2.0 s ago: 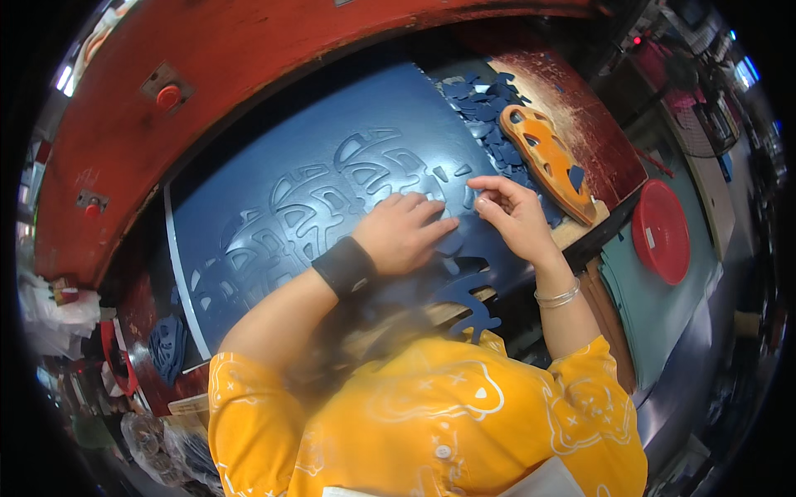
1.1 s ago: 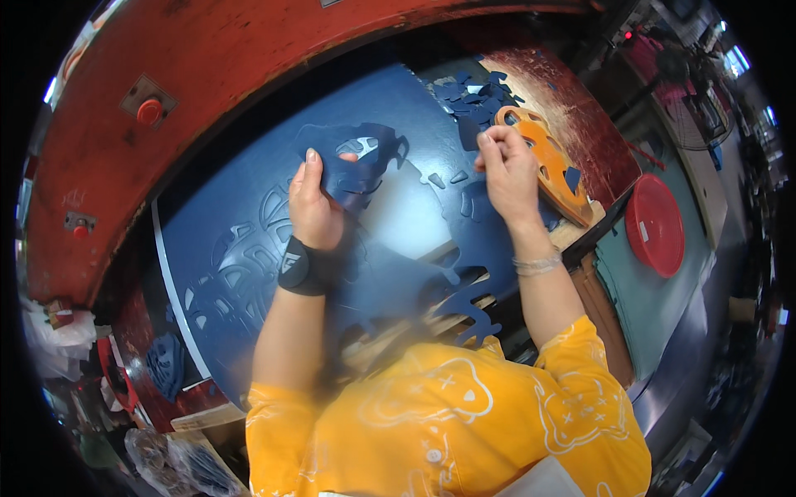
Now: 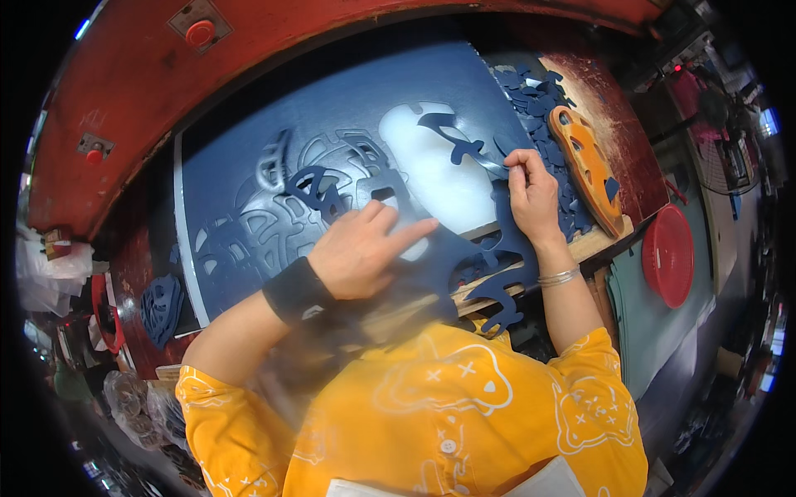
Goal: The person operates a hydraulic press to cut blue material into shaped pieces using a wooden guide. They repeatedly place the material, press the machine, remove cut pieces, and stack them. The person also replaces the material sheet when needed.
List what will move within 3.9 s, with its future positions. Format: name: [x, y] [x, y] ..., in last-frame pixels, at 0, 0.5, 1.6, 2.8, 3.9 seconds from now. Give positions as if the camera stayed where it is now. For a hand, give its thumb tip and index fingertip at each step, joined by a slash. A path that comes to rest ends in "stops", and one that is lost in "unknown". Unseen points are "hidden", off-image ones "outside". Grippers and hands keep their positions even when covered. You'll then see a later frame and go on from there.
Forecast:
large blue material sheet: [361, 174] [366, 171] [360, 153] [360, 153] [302, 189]
bunch of blue cut pieces: [342, 205] [340, 164] [332, 156] [237, 202] [147, 104]
left hand: [386, 272]/[432, 227] [335, 164]/[348, 141] [325, 142]/[338, 120] [212, 188]/[230, 162] [99, 92]/[119, 68]
right hand: [516, 166]/[509, 159] [489, 181]/[490, 161] [348, 193]/[350, 183] [310, 241]/[301, 213] [337, 242]/[334, 231]

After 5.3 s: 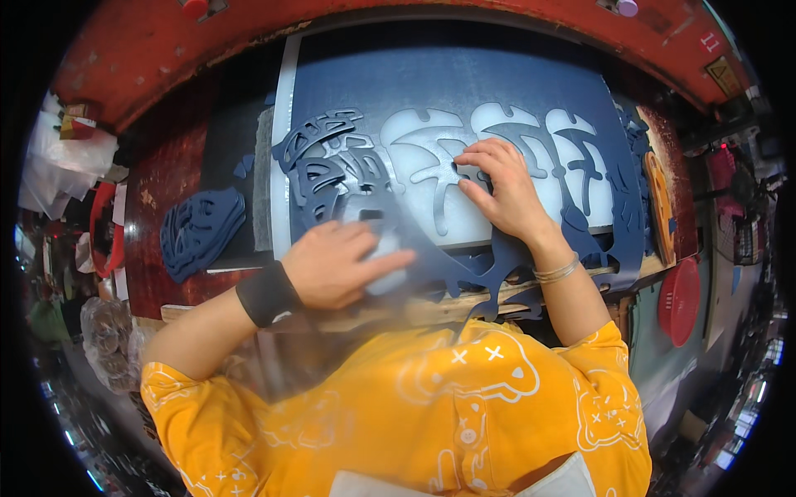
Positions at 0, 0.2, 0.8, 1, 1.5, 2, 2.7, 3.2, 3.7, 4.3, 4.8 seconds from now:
large blue material sheet: [454, 149] [454, 148] [490, 142] stops
bunch of blue cut pieces: [354, 205] [336, 164] [287, 137] [285, 138] [303, 147] [319, 150] [340, 161] [324, 115] [339, 113] [326, 63] [298, 86]
left hand: [363, 271]/[411, 247] [325, 177]/[321, 160] [285, 142]/[295, 121] [307, 169]/[310, 139] [323, 165]/[307, 118] [334, 197]/[333, 170] [349, 221]/[359, 182] [324, 132]/[311, 80] [346, 135]/[343, 94] [332, 45]/[341, 31] [280, 59]/[276, 32]
right hand: [467, 181]/[462, 160] [464, 170]/[460, 146] [376, 216]/[369, 177] [324, 220]/[345, 173] [343, 187]/[351, 164] [355, 177]/[358, 156] [384, 129]/[397, 113] [359, 144]/[373, 124] [361, 140]/[370, 137] [402, 72]/[401, 91] [399, 70]/[397, 99]

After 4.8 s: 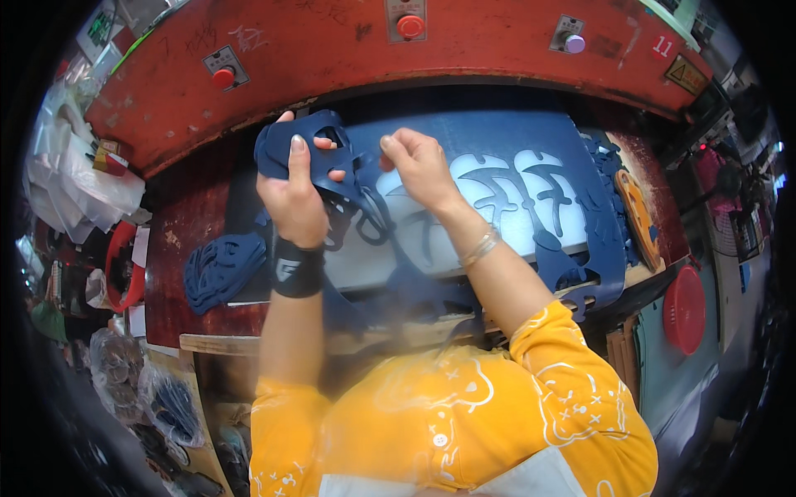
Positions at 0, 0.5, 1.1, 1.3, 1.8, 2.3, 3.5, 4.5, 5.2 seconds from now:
orange wooden cutting die: [637, 217] [637, 217] [637, 217] [637, 217] [637, 217] [637, 217] [637, 217] [637, 217] [631, 199]
large blue material sheet: [466, 186] [466, 186] [466, 186] [466, 186] [466, 186] [466, 186] [466, 186] [488, 196] [506, 204]
bunch of blue cut pieces: [311, 152] [317, 142] [211, 97] [243, 103] [295, 110] [252, 106] [123, 246] [219, 248] [219, 248]
left hand: [298, 132]/[293, 110] [299, 113]/[307, 103] [193, 82]/[198, 63] [234, 80]/[235, 50] [294, 98]/[279, 60] [211, 75]/[238, 51] [92, 206]/[99, 195] [305, 191]/[293, 175] [335, 242]/[335, 217]
right hand: [383, 137]/[385, 160] [341, 159]/[356, 178] [398, 213]/[390, 193] [312, 199]/[301, 157] [347, 159]/[332, 145] [350, 215]/[357, 193] [494, 217]/[485, 194] [606, 197]/[608, 184] [625, 236]/[635, 198]

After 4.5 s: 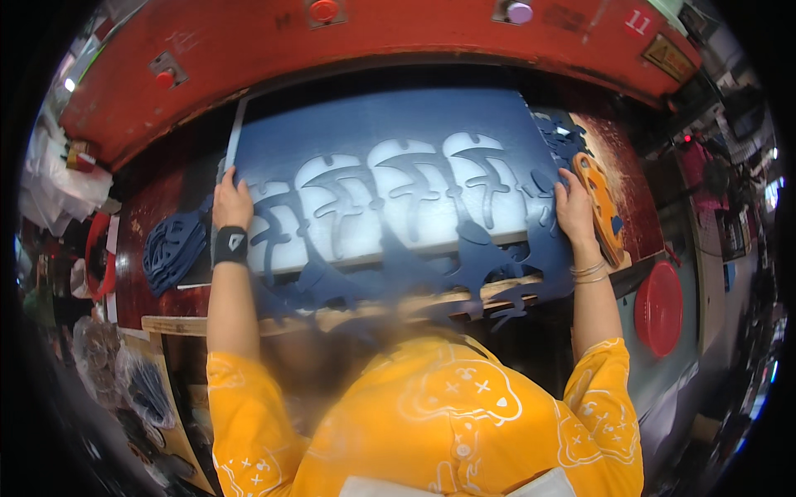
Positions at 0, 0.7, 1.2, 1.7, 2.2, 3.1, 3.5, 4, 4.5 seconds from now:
orange wooden cutting die: [601, 206] [593, 190] [592, 250] [636, 298] [399, 130] [294, 143] [294, 144] [315, 160] [308, 162]
large blue material sheet: [398, 186] [423, 198] [414, 191] [417, 185] [341, 183] [332, 161] stops
left hand: [241, 184]/[231, 168] [264, 233]/[265, 209] [268, 231]/[266, 207] [280, 229]/[279, 201] [269, 208]/[265, 184] unknown
right hand: [561, 188]/[565, 173] [585, 231]/[599, 190] [632, 256]/[588, 221] [587, 364]/[606, 295] [389, 194]/[422, 122] [292, 186]/[280, 148] [286, 182]/[275, 146] [350, 203]/[347, 152] [343, 203]/[336, 163]

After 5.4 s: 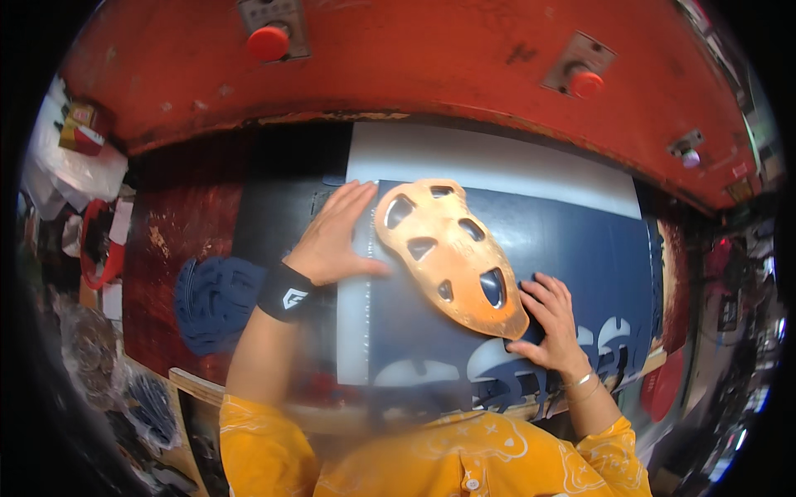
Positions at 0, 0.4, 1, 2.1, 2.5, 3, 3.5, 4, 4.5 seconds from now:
orange wooden cutting die: [450, 255] [486, 258] [434, 236] [434, 236] [434, 236] [395, 292] [500, 299] [507, 317] [513, 324]
large blue material sheet: [510, 286] [510, 286] [510, 286] [510, 286] [510, 286] [510, 286] [491, 372] [485, 367] [483, 367]
sliding press table with white cutting board: [460, 280] [460, 280] [472, 276] [458, 250] [453, 256] [453, 331] stops
left hand: [386, 274]/[371, 188] [394, 275]/[381, 191] [413, 390]/[407, 392] [423, 356]/[407, 359] [420, 383]/[408, 386] [419, 417]/[361, 361] [451, 413]/[412, 380] [458, 401]/[426, 368] [460, 413]/[459, 404]
right hand: [505, 347]/[522, 293] [516, 352]/[532, 298] [638, 268]/[664, 247] [530, 377]/[543, 361] [535, 404]/[545, 390] [411, 396]/[413, 354] [517, 416]/[519, 361] [524, 402]/[525, 369] [529, 401]/[527, 372]

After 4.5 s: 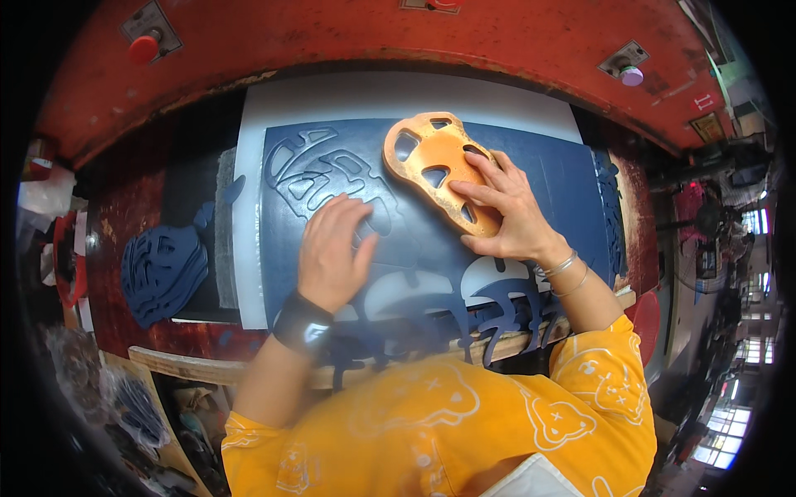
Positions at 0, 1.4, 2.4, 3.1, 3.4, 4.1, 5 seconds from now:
orange wooden cutting die: [444, 171] [444, 182] hidden [467, 186] [456, 151] [535, 116] [574, 172]
large blue material sheet: [423, 230] [435, 230] [435, 230] [435, 230] [435, 230] [442, 194] [473, 216]
sliding press table with white cutting board: [398, 230] [398, 230] [422, 226] [428, 216] [419, 200] [419, 200] [432, 198]
left hand: [384, 245]/[378, 225] [368, 226]/[353, 162] [417, 327]/[405, 327] [419, 330]/[409, 330] [421, 218]/[399, 184] [455, 203]/[421, 149] [452, 298]/[446, 300]
right hand: [475, 237]/[456, 186] [517, 241]/[534, 206] [517, 323]/[526, 306] [568, 291]/[573, 265] [492, 214]/[502, 149] [544, 167]/[525, 116] [652, 122]/[684, 118]

